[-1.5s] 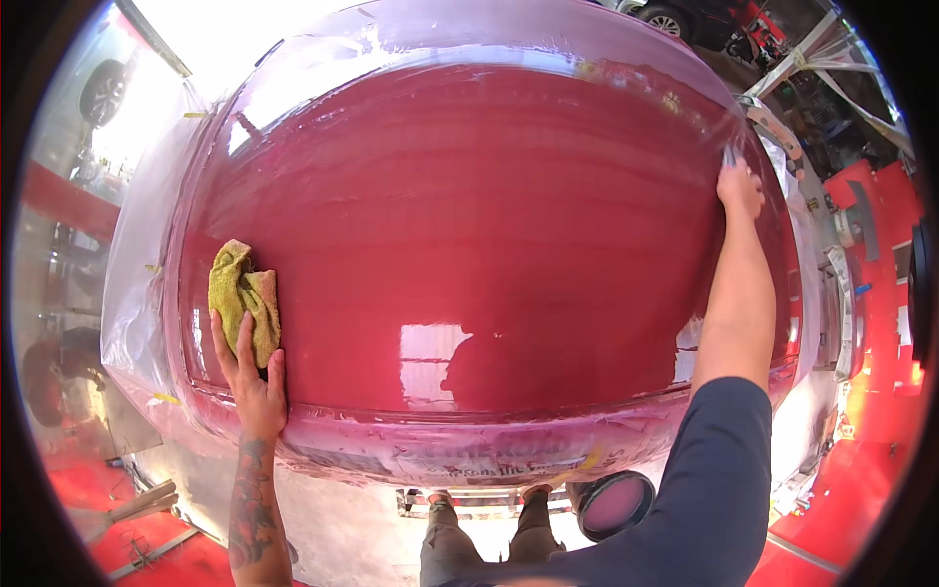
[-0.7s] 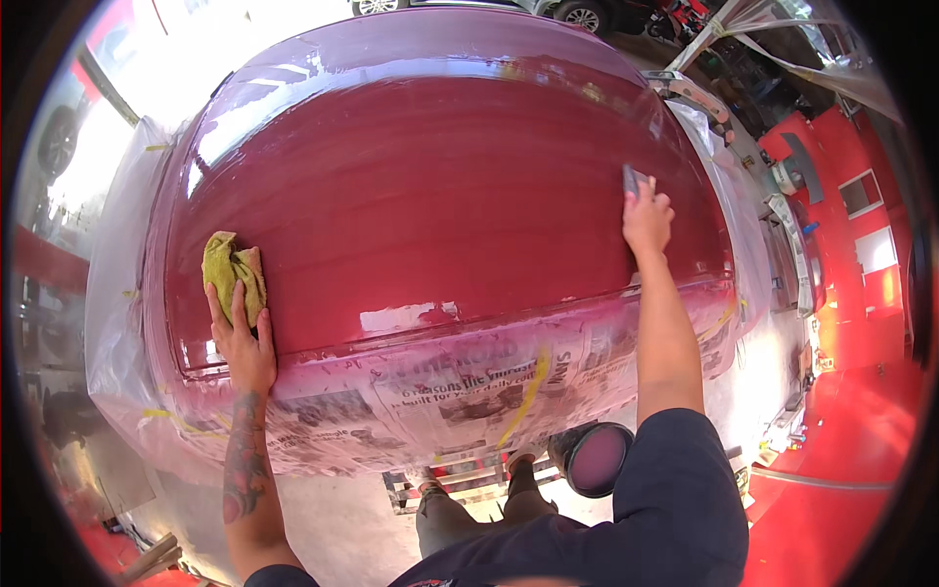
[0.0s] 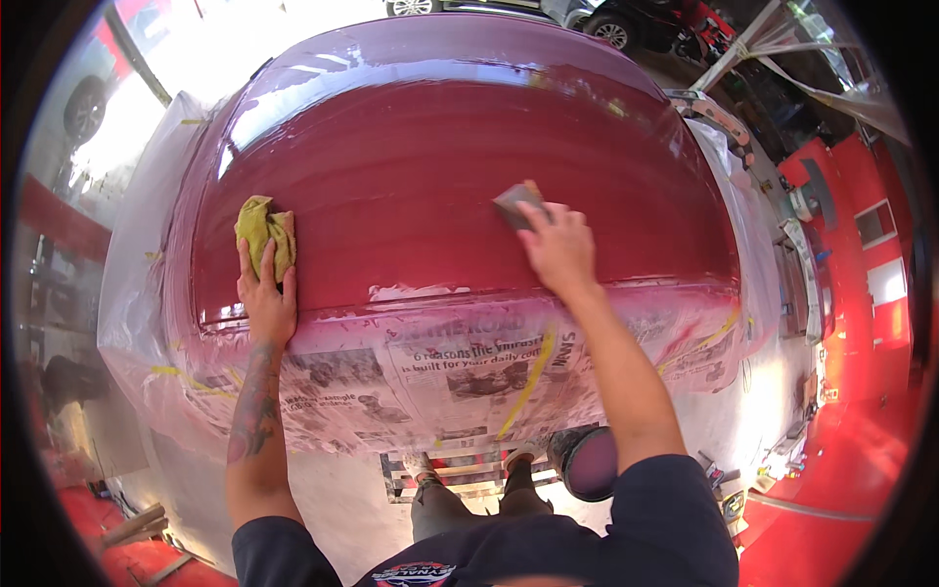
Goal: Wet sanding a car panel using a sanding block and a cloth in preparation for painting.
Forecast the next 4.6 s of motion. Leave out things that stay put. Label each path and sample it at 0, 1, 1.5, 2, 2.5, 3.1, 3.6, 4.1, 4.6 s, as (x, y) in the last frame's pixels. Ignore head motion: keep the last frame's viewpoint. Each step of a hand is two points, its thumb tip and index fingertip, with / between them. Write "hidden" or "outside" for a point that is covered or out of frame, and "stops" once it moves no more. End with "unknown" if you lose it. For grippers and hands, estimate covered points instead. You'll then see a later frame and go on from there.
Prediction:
grey sandpaper sheet with yellow backing: (519, 204) (537, 222) (648, 487) (546, 491) (580, 492) (614, 475) (629, 478) (646, 515) (623, 528)
grey sanding block: (519, 204) (536, 223) (640, 496) (544, 500) (616, 482) hidden hidden hidden hidden
left hand: (287, 269)/(269, 238) (311, 259)/(294, 229) (318, 263)/(286, 233) (549, 508)/(546, 476) (575, 494)/(579, 478) (619, 483)/(624, 468) (616, 486)/(623, 476) (650, 513)/(651, 503) (636, 512)/(633, 507)
right hand: (526, 235)/(528, 206) (561, 242)/(543, 215) (663, 487)/(661, 473) (533, 512)/(566, 482) (609, 492)/(611, 475) (643, 486)/(618, 468) (643, 477)/(640, 466) (660, 501)/(672, 479) (636, 513)/(657, 493)

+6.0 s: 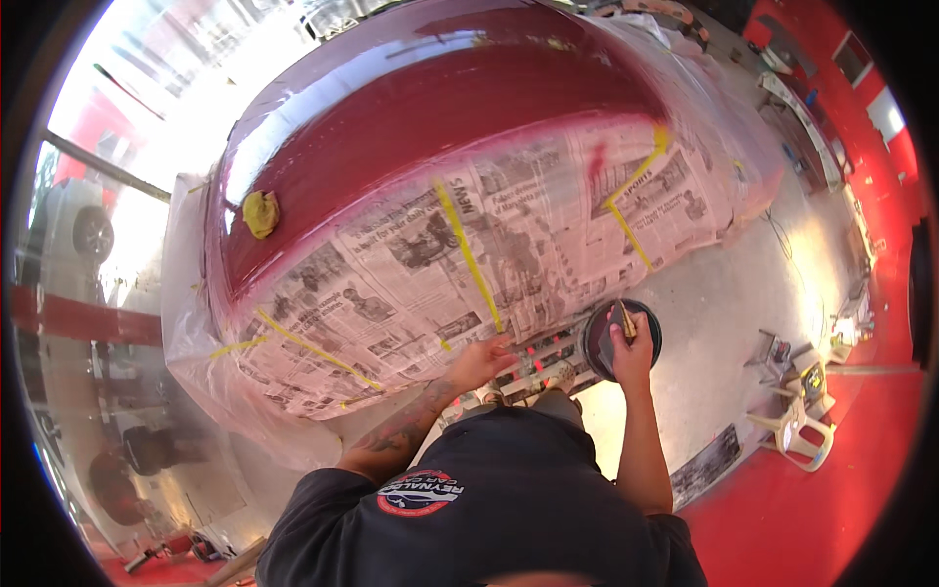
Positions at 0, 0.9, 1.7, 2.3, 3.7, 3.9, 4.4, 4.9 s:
grey sandpaper sheet with yellow backing: (625, 321) hidden (737, 345) (555, 103) (451, 134) (437, 140) (458, 130) (445, 134)
left hand: (513, 360)/(505, 336) (375, 491)/(369, 497) (305, 197)/(286, 192) (316, 193)/(294, 193) stops
right hand: (612, 322)/(621, 320) (595, 359)/(599, 358) (746, 347)/(750, 337) (563, 100)/(546, 97) (447, 148)/(444, 137) (434, 154)/(430, 143) (451, 145)/(448, 133) (446, 148)/(442, 135)

